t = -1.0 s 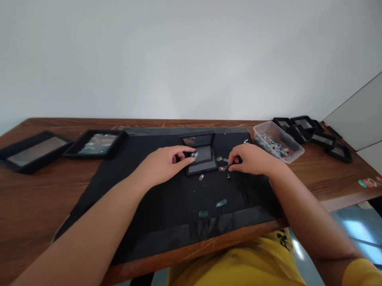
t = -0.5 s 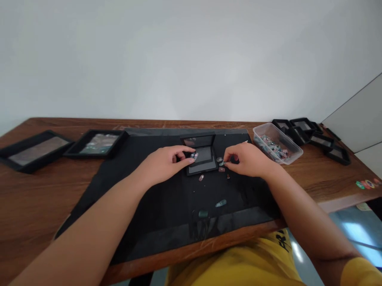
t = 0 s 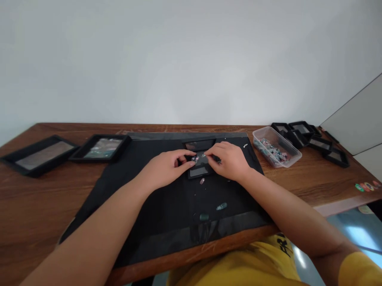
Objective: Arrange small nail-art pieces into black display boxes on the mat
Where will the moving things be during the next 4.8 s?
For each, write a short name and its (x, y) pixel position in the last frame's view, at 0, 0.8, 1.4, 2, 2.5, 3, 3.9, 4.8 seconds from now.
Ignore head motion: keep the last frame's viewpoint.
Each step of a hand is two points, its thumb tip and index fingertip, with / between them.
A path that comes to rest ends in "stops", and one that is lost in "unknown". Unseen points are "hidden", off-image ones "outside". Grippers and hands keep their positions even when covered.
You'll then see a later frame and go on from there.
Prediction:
muted grey-pink nail tip: hidden hidden hidden hidden hidden hidden (225, 164) (210, 157)
right hand: (209, 157)/(205, 158) (207, 159)/(202, 159) (212, 158)/(206, 159) (211, 158)/(203, 159) (204, 162)/(205, 159) (205, 162)/(200, 156) (226, 165)/(225, 164) (213, 156)/(208, 156)

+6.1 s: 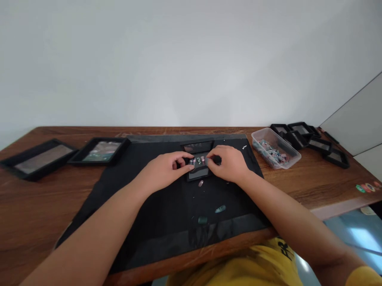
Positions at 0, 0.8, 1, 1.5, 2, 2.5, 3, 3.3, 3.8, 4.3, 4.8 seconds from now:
grey decorated nail tip: (218, 165) (218, 165) (218, 165) (218, 165) (218, 165) (218, 165) (218, 165) (218, 165) (218, 165) (206, 165) (206, 163)
right hand: (208, 161)/(206, 160) (210, 159)/(209, 161) (209, 159)/(209, 163) (211, 155)/(213, 159) (211, 158)/(211, 156) (208, 162)/(209, 163) (214, 161)/(211, 161) (226, 169)/(221, 164) (220, 164)/(220, 166) (208, 166)/(203, 168) (209, 165)/(201, 165)

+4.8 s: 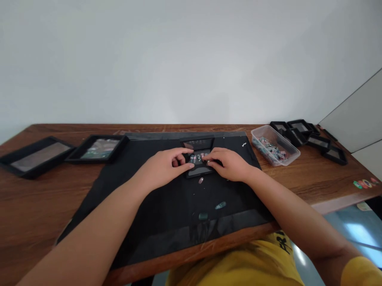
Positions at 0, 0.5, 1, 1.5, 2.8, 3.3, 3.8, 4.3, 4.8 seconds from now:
small pink nail tip: (201, 180) (201, 180) (201, 180) (201, 180) hidden (200, 180) (200, 181) (199, 175) (198, 169)
pink nail tip with a gem: hidden hidden hidden hidden (221, 173) (221, 174) (222, 177) (223, 176) (216, 160)
left hand: (194, 164)/(192, 155) (193, 164)/(192, 155) (193, 164)/(191, 157) (191, 163)/(187, 161) (199, 190)/(197, 186) (203, 184)/(199, 180) (201, 189)/(200, 183) (201, 178)/(200, 181) (195, 169)/(195, 172)
right hand: (209, 163)/(201, 163) (209, 167)/(206, 167) (208, 162)/(219, 170) (217, 164)/(223, 168) (222, 176)/(222, 173) (223, 177)/(223, 174) (227, 180)/(224, 173) (222, 179)/(224, 177) (217, 160)/(221, 161)

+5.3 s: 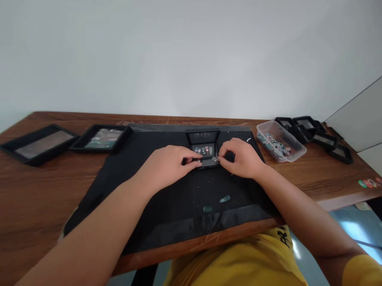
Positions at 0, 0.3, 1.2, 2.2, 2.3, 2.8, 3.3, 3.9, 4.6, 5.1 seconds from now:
long teal glitter nail tip: (225, 199) (225, 199) (225, 199) (225, 199) (225, 199) (225, 199) (225, 199) (224, 198) (219, 159) (215, 154)
pink nail tip with a gem: (218, 158) (218, 157) (204, 160) stops
left hand: (198, 161)/(199, 160) (199, 162)/(199, 159) (194, 160)/(198, 154) (199, 161)/(201, 159) (199, 162)/(201, 159) (197, 160)/(196, 159) (198, 159)/(198, 156) (199, 159)/(196, 156) stops
right hand: (220, 158)/(223, 160) (221, 157)/(223, 160) (217, 157)/(214, 158) (210, 161)/(207, 156) (210, 162)/(206, 157) (209, 161)/(203, 157) (217, 200)/(217, 189) (225, 204)/(224, 195) (218, 161)/(223, 164) (218, 153)/(215, 157)

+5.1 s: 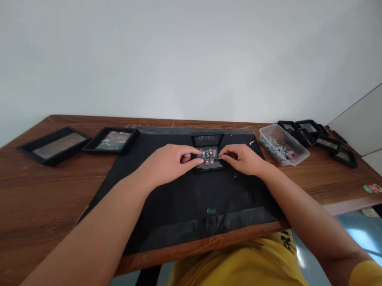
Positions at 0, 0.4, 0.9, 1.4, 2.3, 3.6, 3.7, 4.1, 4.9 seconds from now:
dark green nail tip: (211, 211) (211, 211) (211, 211) (211, 211) (211, 211) (222, 189) (217, 168) hidden hidden
long teal glitter nail tip: (219, 157) (216, 160) (216, 161) (213, 162) stops
left hand: (201, 159)/(199, 156) (201, 160)/(198, 158) (200, 160)/(197, 159) (201, 161)/(198, 158) (198, 164)/(195, 165) (221, 193)/(212, 193) (218, 172)/(208, 175) (215, 168)/(205, 171) (215, 163)/(210, 166)
right hand: (222, 156)/(218, 159) (219, 156)/(211, 159) (219, 161)/(213, 156) (220, 160)/(211, 162) (220, 161)/(214, 162) (226, 160)/(214, 163) (224, 164)/(213, 163) (211, 172)/(206, 169) (214, 166)/(207, 165)

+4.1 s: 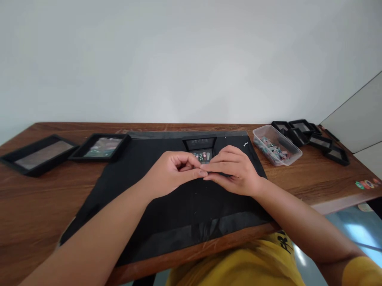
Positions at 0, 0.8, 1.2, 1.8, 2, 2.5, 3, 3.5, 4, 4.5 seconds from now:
left hand: (208, 172)/(198, 175) (208, 167)/(204, 170) (205, 163)/(202, 165) (168, 134)/(169, 137) (172, 137)/(174, 140) (173, 138)/(175, 140) (174, 138)/(176, 141) (180, 146)/(178, 151) (187, 169)/(189, 168) (191, 168)/(192, 168)
right hand: (204, 176)/(198, 173) (206, 170)/(199, 169) (213, 161)/(207, 166) (218, 164)/(214, 165) (217, 165)/(211, 166) (217, 165)/(210, 166) (216, 167)/(209, 166) (213, 166)/(209, 164) (211, 164)/(210, 161) (211, 165)/(207, 160)

